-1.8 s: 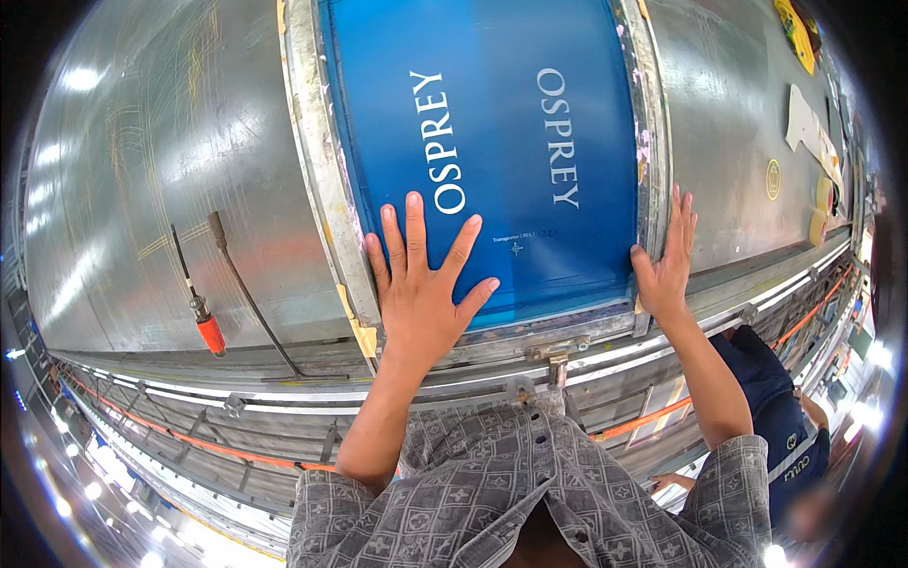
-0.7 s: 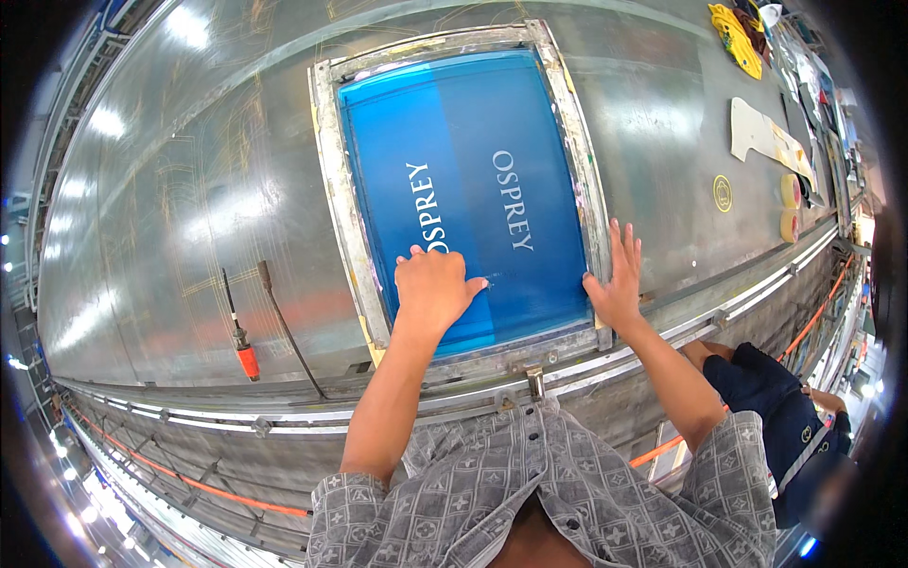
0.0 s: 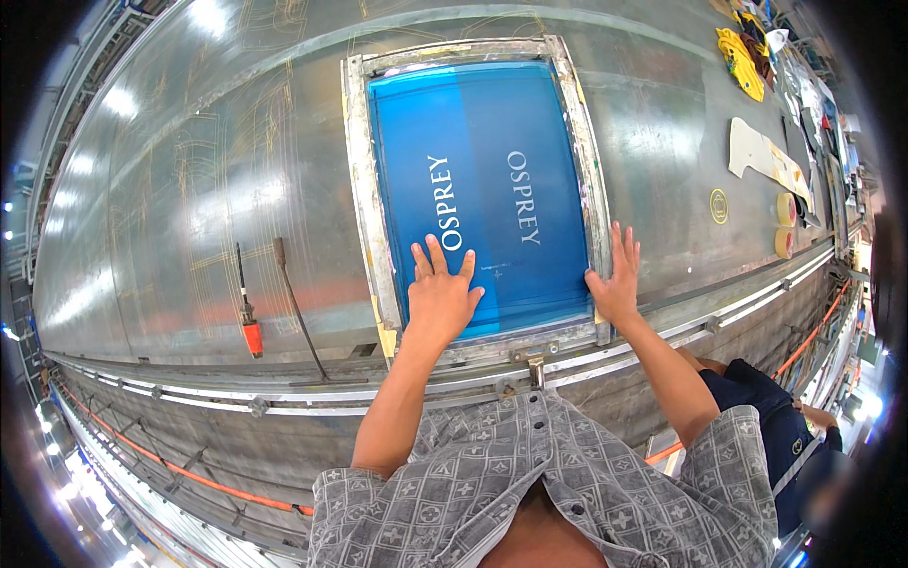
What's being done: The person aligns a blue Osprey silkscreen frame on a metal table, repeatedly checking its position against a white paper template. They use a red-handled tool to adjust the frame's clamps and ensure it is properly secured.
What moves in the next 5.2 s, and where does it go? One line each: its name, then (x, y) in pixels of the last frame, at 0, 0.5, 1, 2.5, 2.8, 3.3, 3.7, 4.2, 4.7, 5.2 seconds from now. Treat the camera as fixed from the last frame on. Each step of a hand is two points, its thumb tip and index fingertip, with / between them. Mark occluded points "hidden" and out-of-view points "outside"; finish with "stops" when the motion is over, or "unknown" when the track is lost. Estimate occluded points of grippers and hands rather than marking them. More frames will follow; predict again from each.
blue Osprey silkscreen frame: (478, 190) (478, 190) (478, 190) (478, 190) (479, 183) (540, 190) (747, 221) (757, 232) (748, 225) (748, 225)
white paper template: hidden hidden hidden hidden hidden hidden (542, 272) (542, 272) (590, 241) (583, 321)
left hand: (477, 290)/(469, 252) (480, 283)/(471, 247) (480, 284)/(470, 248) (462, 290)/(460, 260) (388, 332)/(359, 308) (494, 348)/(473, 346) (725, 310)/(706, 285) (692, 337)/(677, 318) (542, 309)/(485, 307) (579, 342)/(532, 318)

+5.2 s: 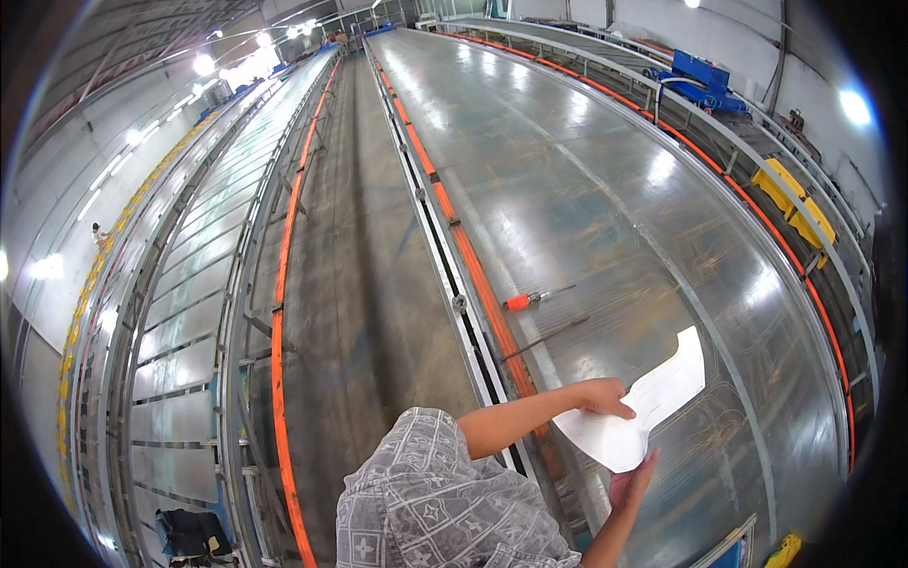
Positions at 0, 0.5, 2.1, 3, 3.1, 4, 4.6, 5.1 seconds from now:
white paper template: (645, 408) (632, 361) (652, 455) (654, 395) (659, 390) (663, 374) stops
left hand: (631, 418)/(613, 409) (590, 361)/(583, 364) (561, 439)/(567, 440) (565, 433)/(578, 410) (566, 432)/(582, 408) (579, 426)/(599, 414) (554, 432)/(575, 428) (562, 432)/(575, 424)
right hand: (659, 449)/(635, 433) (618, 376)/(610, 373) (741, 481)/(746, 474) (668, 404)/(669, 404) (672, 403)/(676, 402) (666, 402)/(658, 412) (686, 386)/(682, 398) (700, 393)/(700, 400)

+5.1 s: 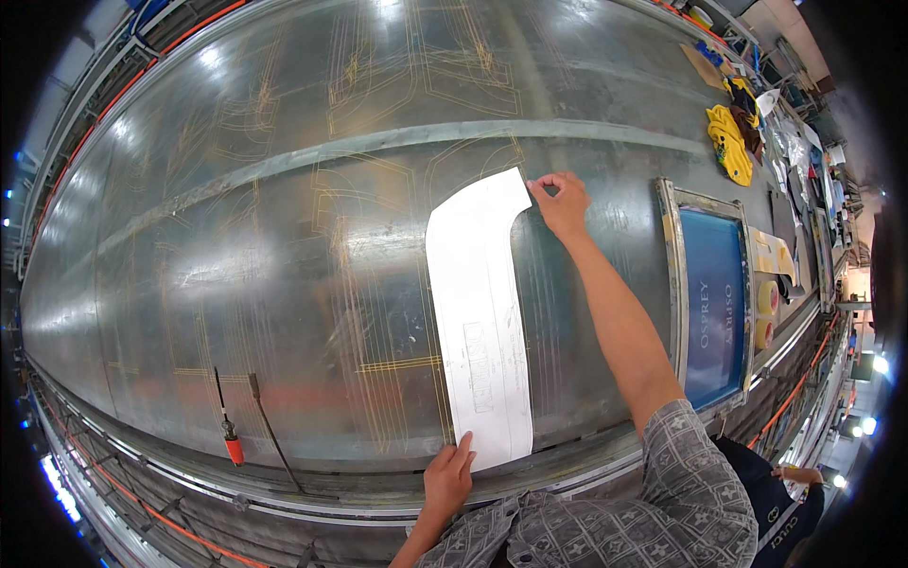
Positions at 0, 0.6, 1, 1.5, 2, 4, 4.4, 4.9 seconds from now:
white paper template: (478, 321) (484, 304) (478, 307) (482, 313) (471, 321) (461, 338) stops
left hand: (473, 455)/(471, 434) (471, 445)/(467, 425) (469, 449)/(465, 430) (478, 448)/(474, 428) (481, 448)/(478, 427) (483, 384)/(477, 359) (481, 385)/(475, 362) (475, 386)/(474, 363)
right hand: (528, 186)/(536, 189) (520, 180)/(532, 186) (504, 180)/(515, 187) (525, 176)/(538, 182) (520, 175)/(534, 177) (515, 164)/(532, 165) stops

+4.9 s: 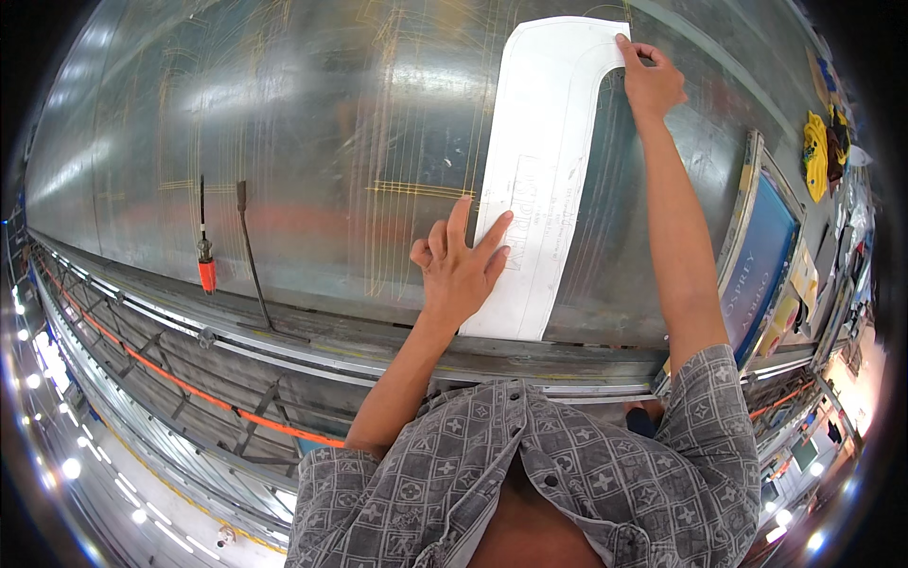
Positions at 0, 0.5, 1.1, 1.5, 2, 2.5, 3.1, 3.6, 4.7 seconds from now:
blue Osprey silkscreen frame: (756, 267) (756, 267) (756, 267) (756, 267) (756, 267) (756, 267) (699, 269) (584, 201) (502, 150)
white paper template: (539, 168) (560, 150) (586, 140) (581, 153) (495, 303) (495, 303) (495, 303) hidden hidden
left hand: (498, 250)/(506, 222) (486, 241)/(497, 218) (542, 246)/(551, 209) (537, 254)/(550, 218) (563, 277)/(560, 232) (532, 218)/(522, 175) (618, 288)/(596, 262) (440, 244)/(401, 214) (393, 177)/(366, 131)
right hand: (615, 40)/(629, 50) (608, 39)/(619, 48) (599, 34)/(604, 45) (591, 38)/(609, 37) (627, 241)/(637, 221) (636, 390)/(644, 381) (712, 299)/(726, 295) (636, 255)/(665, 241) (589, 190)/(622, 160)

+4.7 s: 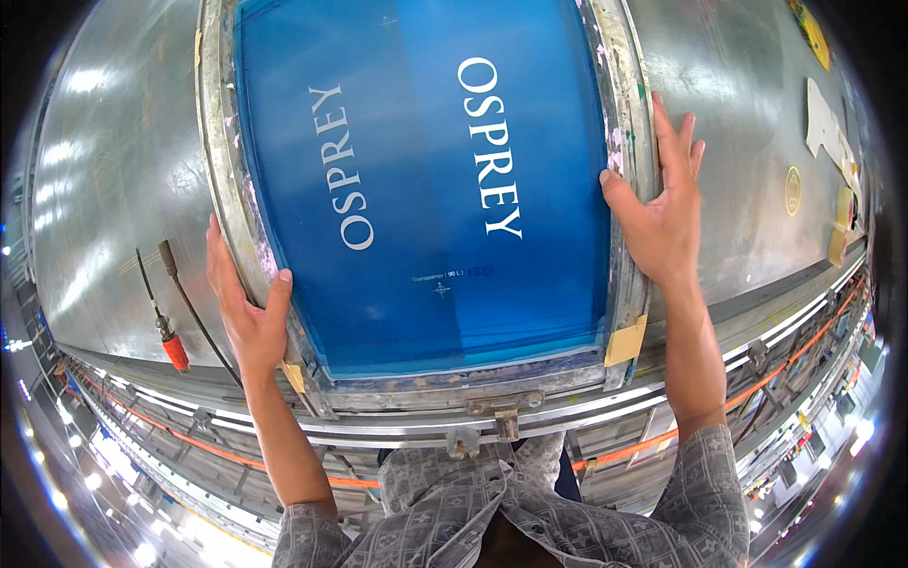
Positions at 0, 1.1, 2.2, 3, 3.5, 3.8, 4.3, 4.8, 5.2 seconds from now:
left hand: (285, 269)/(221, 222) (289, 255)/(237, 215) (518, 340)/(505, 265) (541, 323)/(533, 251) (546, 324)/(536, 255) (547, 179)/(522, 95) unknown
right hand: (610, 175)/(650, 101) (607, 162)/(657, 106) (621, 188)/(675, 110) (612, 177)/(655, 99) (621, 179)/(664, 96) (625, 181)/(669, 89) (627, 171)/(665, 74) (626, 180)/(668, 82) (631, 188)/(673, 92)

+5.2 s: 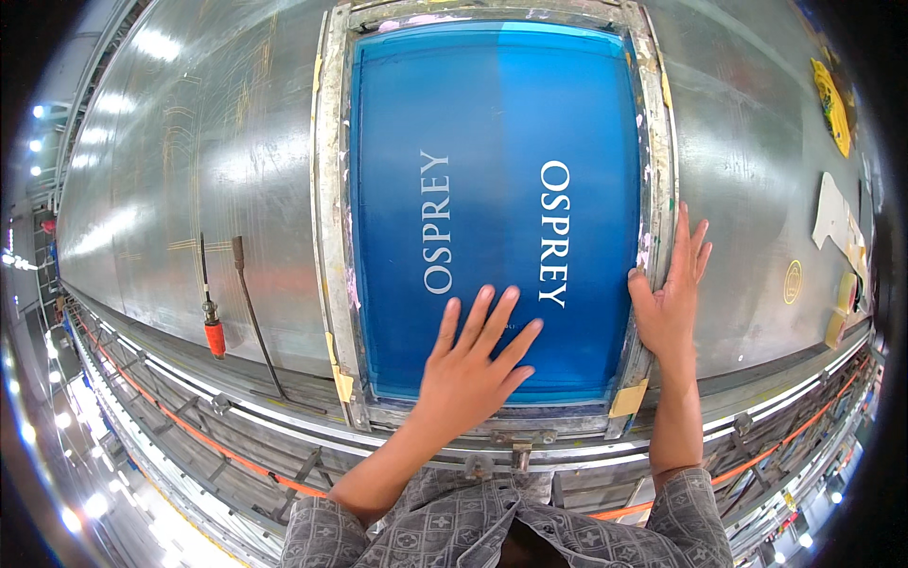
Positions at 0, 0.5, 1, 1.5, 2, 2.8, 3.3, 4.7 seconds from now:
blue Osprey silkscreen frame: (495, 220) (495, 220) (495, 220) (495, 220) (495, 220) (495, 220) (495, 220) (808, 300)
left hand: (525, 371)/(532, 328) (379, 435)/(361, 398) (381, 443)/(363, 408) (381, 444)/(363, 408) (379, 439)/(362, 403) (378, 435)/(362, 400) (392, 422)/(387, 396) (329, 362)/(320, 338)

